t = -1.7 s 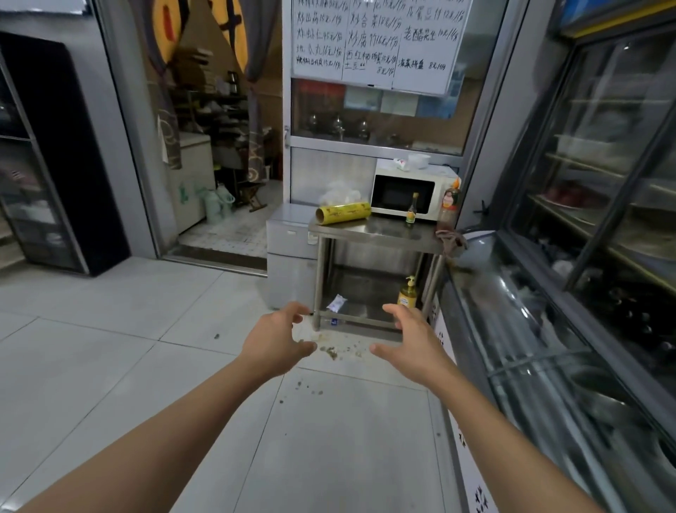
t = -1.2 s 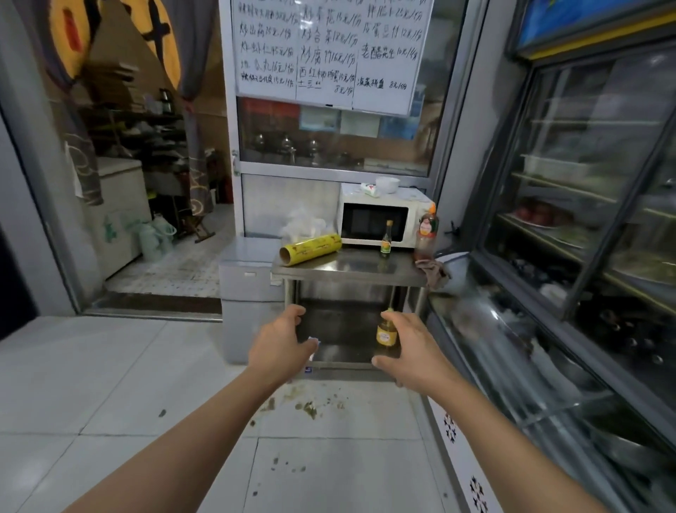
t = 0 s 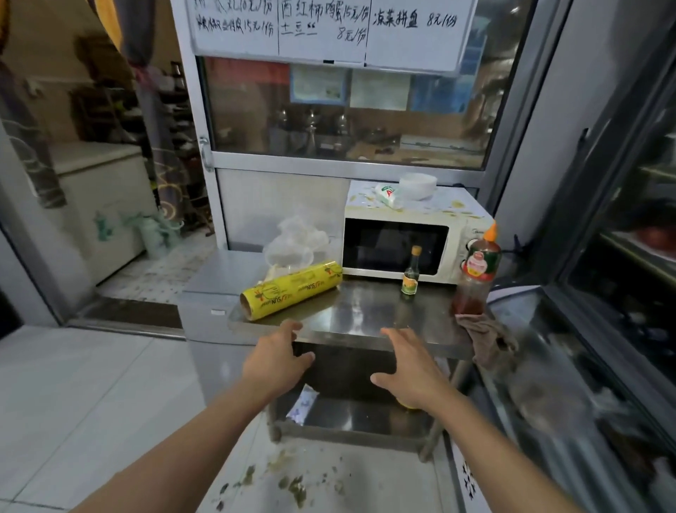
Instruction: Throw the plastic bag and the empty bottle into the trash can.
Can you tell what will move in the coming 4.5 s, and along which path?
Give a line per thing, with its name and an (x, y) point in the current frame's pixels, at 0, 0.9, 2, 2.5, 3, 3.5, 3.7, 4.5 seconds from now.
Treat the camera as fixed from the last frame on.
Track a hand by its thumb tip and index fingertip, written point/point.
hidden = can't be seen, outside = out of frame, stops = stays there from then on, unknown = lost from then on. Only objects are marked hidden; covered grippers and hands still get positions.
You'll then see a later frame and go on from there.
small stained tissue scrap: hidden (275, 273) (275, 273) (277, 264) (269, 222) (275, 199) (285, 200) (296, 243)
left hand: (314, 350)/(301, 321) (298, 273)/(288, 259) (272, 271)/(265, 269) (271, 267)/(269, 268) (266, 227)/(265, 227) (273, 203)/(270, 203) (284, 203)/(281, 203) (290, 244)/(291, 246)
right hand: (367, 371)/(380, 323) (336, 278)/(342, 250) (284, 267)/(292, 251) (288, 266)/(297, 252) (290, 241)/(299, 230) (292, 222)/(302, 211) (295, 222)/(305, 212) (304, 242)/(321, 230)

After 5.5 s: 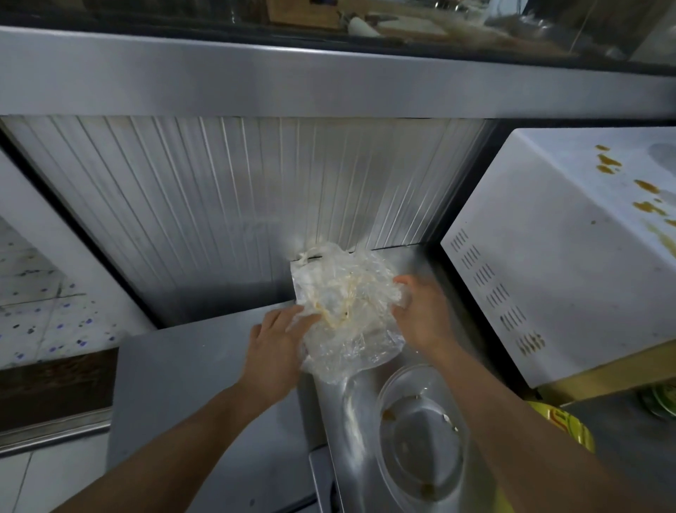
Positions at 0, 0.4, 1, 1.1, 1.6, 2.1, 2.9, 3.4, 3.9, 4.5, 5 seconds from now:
crumpled clear plastic bag: (346, 310) (358, 310) (371, 329) (377, 326) (440, 286) (505, 290) (639, 262) (653, 264) outside hidden hidden
left hand: (308, 356)/(319, 309) (351, 323)/(341, 255) (356, 316)/(358, 289) (354, 313)/(357, 287) (423, 273)/(409, 241) (554, 302)/(542, 218) (642, 232)/(623, 180) (651, 231)/(630, 179) outside unknown
right hand: (394, 304)/(393, 277) (394, 299)/(390, 272) (409, 307)/(396, 286) (414, 305)/(404, 278) (434, 339)/(462, 233) (531, 280)/(539, 276) outside outside outside unknown

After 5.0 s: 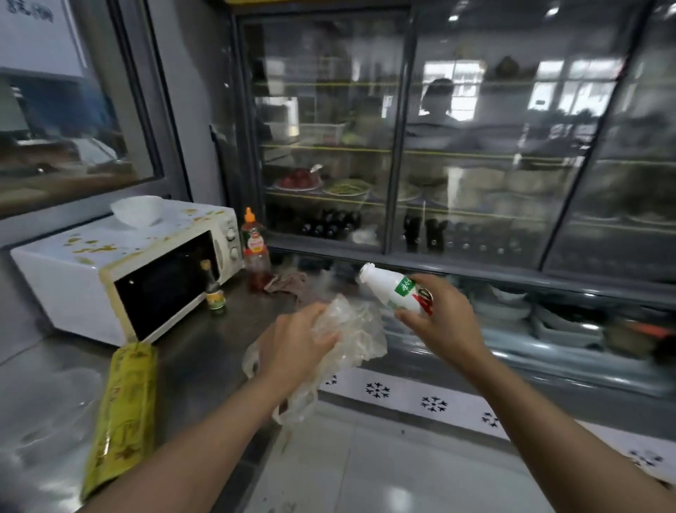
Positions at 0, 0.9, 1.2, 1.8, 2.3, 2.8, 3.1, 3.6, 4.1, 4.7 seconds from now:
crumpled clear plastic bag: (340, 341) outside outside outside outside outside outside outside outside outside
white AD drink bottle: (399, 290) outside outside outside outside outside outside outside outside outside
left hand: (340, 328)/(330, 306) outside outside outside outside outside outside outside outside outside
right hand: (396, 312)/(409, 275) outside outside outside outside outside outside outside outside outside

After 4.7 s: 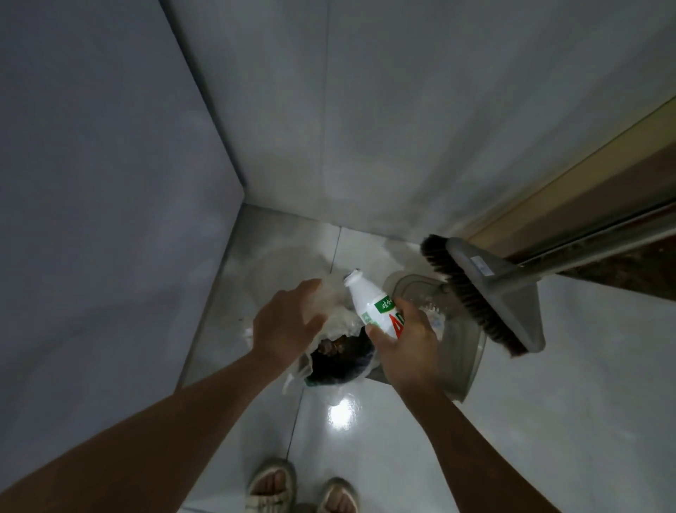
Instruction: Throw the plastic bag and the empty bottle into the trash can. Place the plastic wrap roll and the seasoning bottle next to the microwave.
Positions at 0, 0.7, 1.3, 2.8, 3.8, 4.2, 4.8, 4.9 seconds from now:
crumpled clear plastic bag: (322, 317) (310, 337) (310, 340) (310, 340) hidden hidden hidden hidden
white AD drink bottle: (376, 306) (326, 324) (339, 329) (339, 329) hidden hidden hidden hidden
left hand: (324, 309)/(315, 273) (314, 341)/(304, 312) (304, 345)/(296, 308) unknown
right hand: (366, 325)/(392, 301) (324, 338)/(339, 319) (328, 350)/(350, 317) unknown

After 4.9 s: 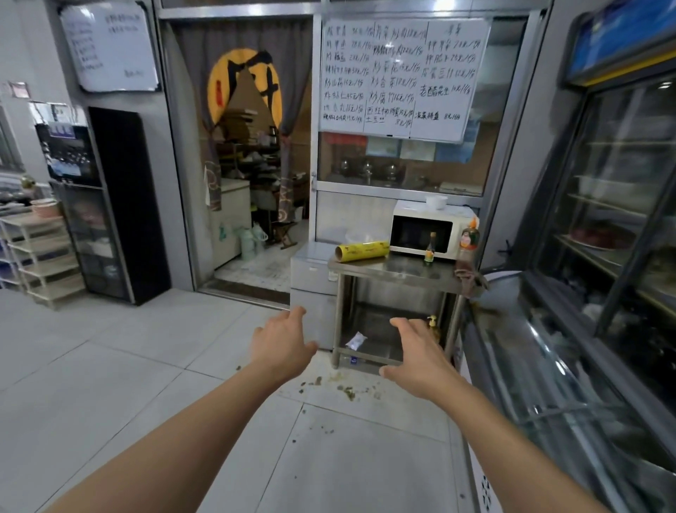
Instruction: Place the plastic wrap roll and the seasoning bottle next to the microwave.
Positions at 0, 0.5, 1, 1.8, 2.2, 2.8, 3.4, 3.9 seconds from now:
yellow plastic wrap roll: (362, 252) (362, 252) (362, 252) (362, 252) (362, 252) (362, 252) (362, 252) (353, 242)
left hand: (316, 337)/(301, 304) (328, 271)/(320, 250) (323, 245)/(316, 230) (312, 233)/(310, 223) (307, 235)/(310, 228) (331, 247)/(338, 240) (339, 250)/(347, 243) (334, 233)/(342, 228)
right hand: (380, 365)/(391, 315) (367, 286)/(380, 257) (351, 257)/(360, 235) (332, 237)/(341, 225) (324, 242)/(336, 233) (338, 250)/(354, 240) (338, 257)/(353, 244) (328, 244)/(345, 230)

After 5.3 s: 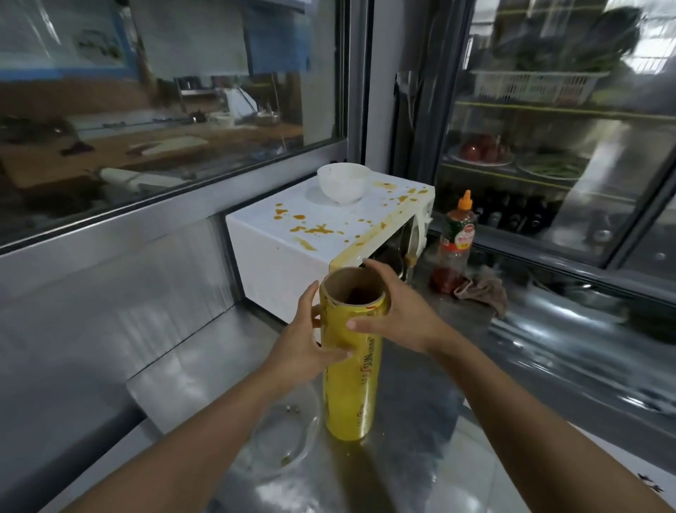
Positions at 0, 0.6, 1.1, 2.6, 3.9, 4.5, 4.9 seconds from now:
yellow plastic wrap roll: (353, 358) (349, 325) (255, 260) (228, 272) (217, 266) (215, 274) (215, 274)
left hand: (361, 354)/(325, 282) (359, 337)/(334, 278) (246, 258)/(224, 204) (237, 264)/(204, 243) (224, 303)/(193, 263) (298, 387)/(269, 329) (419, 397)/(378, 330)
right hand: (343, 325)/(362, 258) (323, 281)/(346, 222) (205, 206)/(237, 154) (209, 241)/(217, 195) (242, 263)/(269, 208) (347, 382)/(394, 304) (503, 425)/(544, 341)

